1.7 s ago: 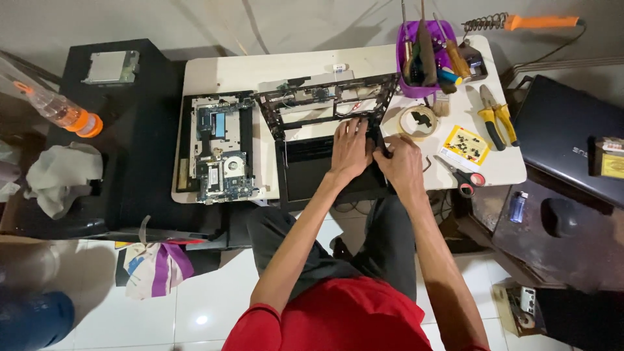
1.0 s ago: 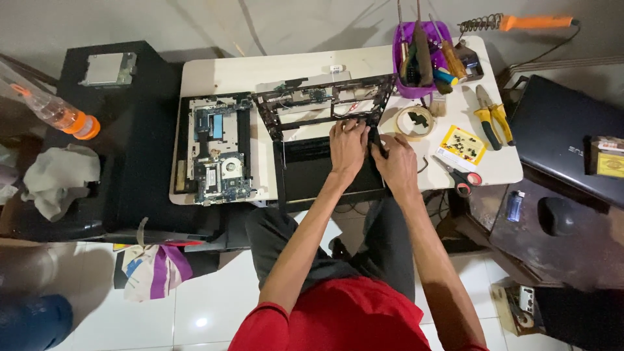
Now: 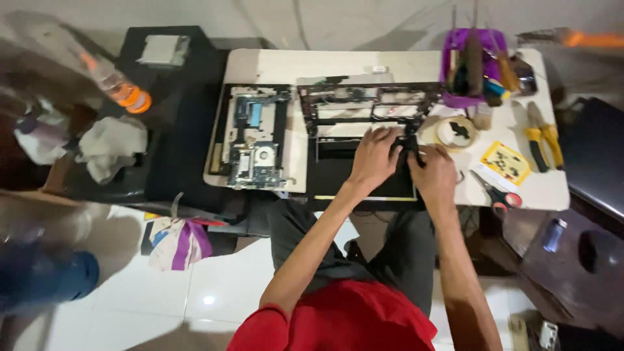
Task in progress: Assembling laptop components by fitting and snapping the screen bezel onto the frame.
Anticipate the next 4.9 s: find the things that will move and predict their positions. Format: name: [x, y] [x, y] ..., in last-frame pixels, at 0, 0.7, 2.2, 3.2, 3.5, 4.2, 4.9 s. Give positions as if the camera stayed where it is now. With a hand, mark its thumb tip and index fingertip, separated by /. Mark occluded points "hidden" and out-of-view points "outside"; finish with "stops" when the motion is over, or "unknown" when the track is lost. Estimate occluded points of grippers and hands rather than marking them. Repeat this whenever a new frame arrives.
left hand: [401, 146]/[403, 130] [304, 137]/[302, 124] [309, 127]/[309, 120] [314, 130]/[309, 121] [315, 130]/[310, 120] [315, 129]/[310, 121] [316, 128]/[310, 127]
right hand: [413, 155]/[420, 151] [321, 151]/[328, 144] [336, 141]/[336, 132] [333, 138]/[333, 132] [333, 139]/[333, 133] [334, 140]/[332, 133] [327, 141]/[326, 133]

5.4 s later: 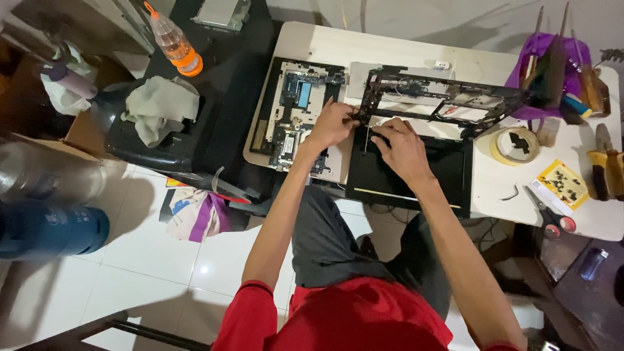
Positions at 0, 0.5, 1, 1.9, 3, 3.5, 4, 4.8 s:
black screen bezel: [410, 171] [411, 170] [410, 171] [410, 170] [411, 170] [422, 176] [428, 180] [428, 180]
left hand: [354, 124]/[355, 118] [359, 123]/[357, 112] [359, 126]/[359, 113] [350, 131]/[357, 114] [359, 131]/[358, 108] [359, 144]/[358, 131] [362, 154]/[361, 143] [354, 150]/[361, 142]
right hand: [375, 139]/[372, 131] [376, 138]/[375, 129] [372, 141]/[373, 131] [375, 142]/[376, 132] [376, 140]/[375, 131] [377, 153]/[374, 144] [370, 160]/[377, 151] [365, 154]/[371, 150]

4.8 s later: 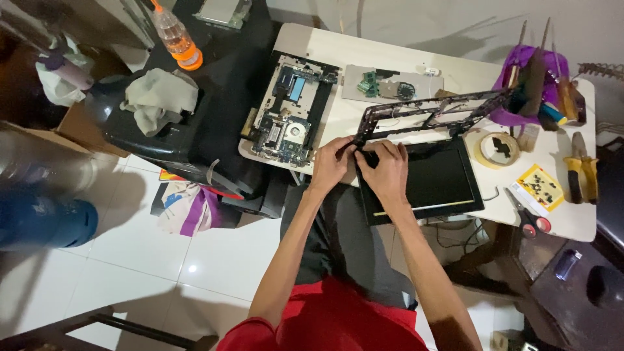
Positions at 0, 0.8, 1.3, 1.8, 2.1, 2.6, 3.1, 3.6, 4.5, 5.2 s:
left hand: [347, 149]/[355, 142] [345, 149]/[354, 143] [351, 148]/[350, 143] [362, 166]/[357, 153] [367, 168]/[353, 158] [362, 164]/[353, 160] [366, 163]/[351, 151] [357, 153]/[349, 149] [354, 145]/[351, 141] [355, 145]/[350, 142]
right hand: [358, 153]/[364, 149] [359, 153]/[363, 150] [382, 209]/[384, 198] [392, 221]/[392, 210] [445, 184]/[459, 174] [468, 180]/[473, 170] [470, 177]/[474, 164] [469, 175]/[474, 161] [475, 162]/[477, 153] [468, 147]/[468, 139]

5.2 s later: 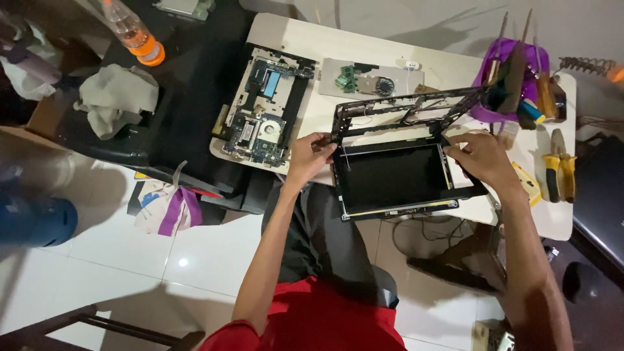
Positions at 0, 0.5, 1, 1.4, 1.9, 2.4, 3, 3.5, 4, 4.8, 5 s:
black screen bezel: [405, 174] [402, 176] [403, 175] [401, 176] [388, 180] stops
right hand: [451, 147]/[452, 138] [447, 135]/[446, 131] [446, 134]/[451, 127] [441, 134]/[444, 130] [445, 154]/[446, 149] stops

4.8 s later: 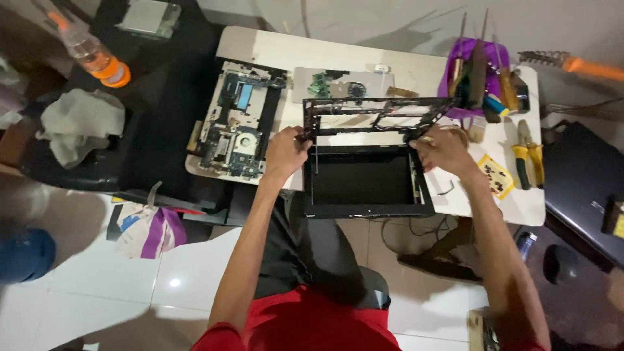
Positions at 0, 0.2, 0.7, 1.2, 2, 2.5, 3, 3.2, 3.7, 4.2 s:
left hand: [308, 143]/[302, 136] [311, 143]/[303, 136] [306, 147]/[300, 138] [304, 146]/[298, 137] [402, 161]/[399, 142] [399, 154]/[401, 138] [399, 149]/[400, 139] [398, 152]/[399, 141] [402, 148]/[399, 140] [399, 154]/[400, 140]

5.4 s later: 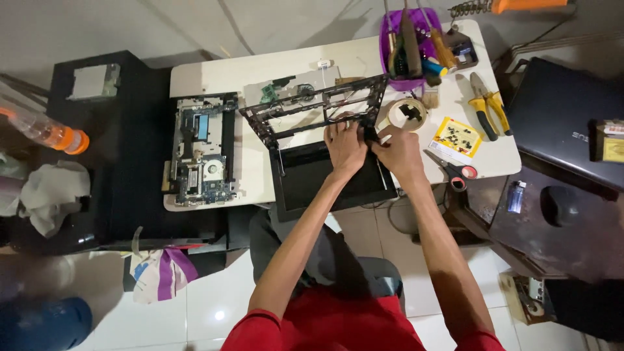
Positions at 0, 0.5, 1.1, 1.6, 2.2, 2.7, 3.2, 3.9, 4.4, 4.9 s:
left hand: [361, 128]/[359, 125] [366, 140]/[361, 125] [364, 145]/[360, 123] [365, 135]/[360, 124] [362, 132]/[361, 127] [364, 140]/[361, 125] [363, 141]/[360, 120] [367, 128]/[359, 117] [365, 126]/[360, 120] [370, 129]/[360, 122]
right hand: [371, 145]/[380, 138] [378, 145]/[381, 136] [374, 144]/[381, 139] [377, 147]/[377, 134] [372, 144]/[377, 141] [373, 144]/[378, 146] [374, 141]/[378, 140] [376, 145]/[377, 142] [376, 147]/[380, 140] [376, 166]/[383, 158]

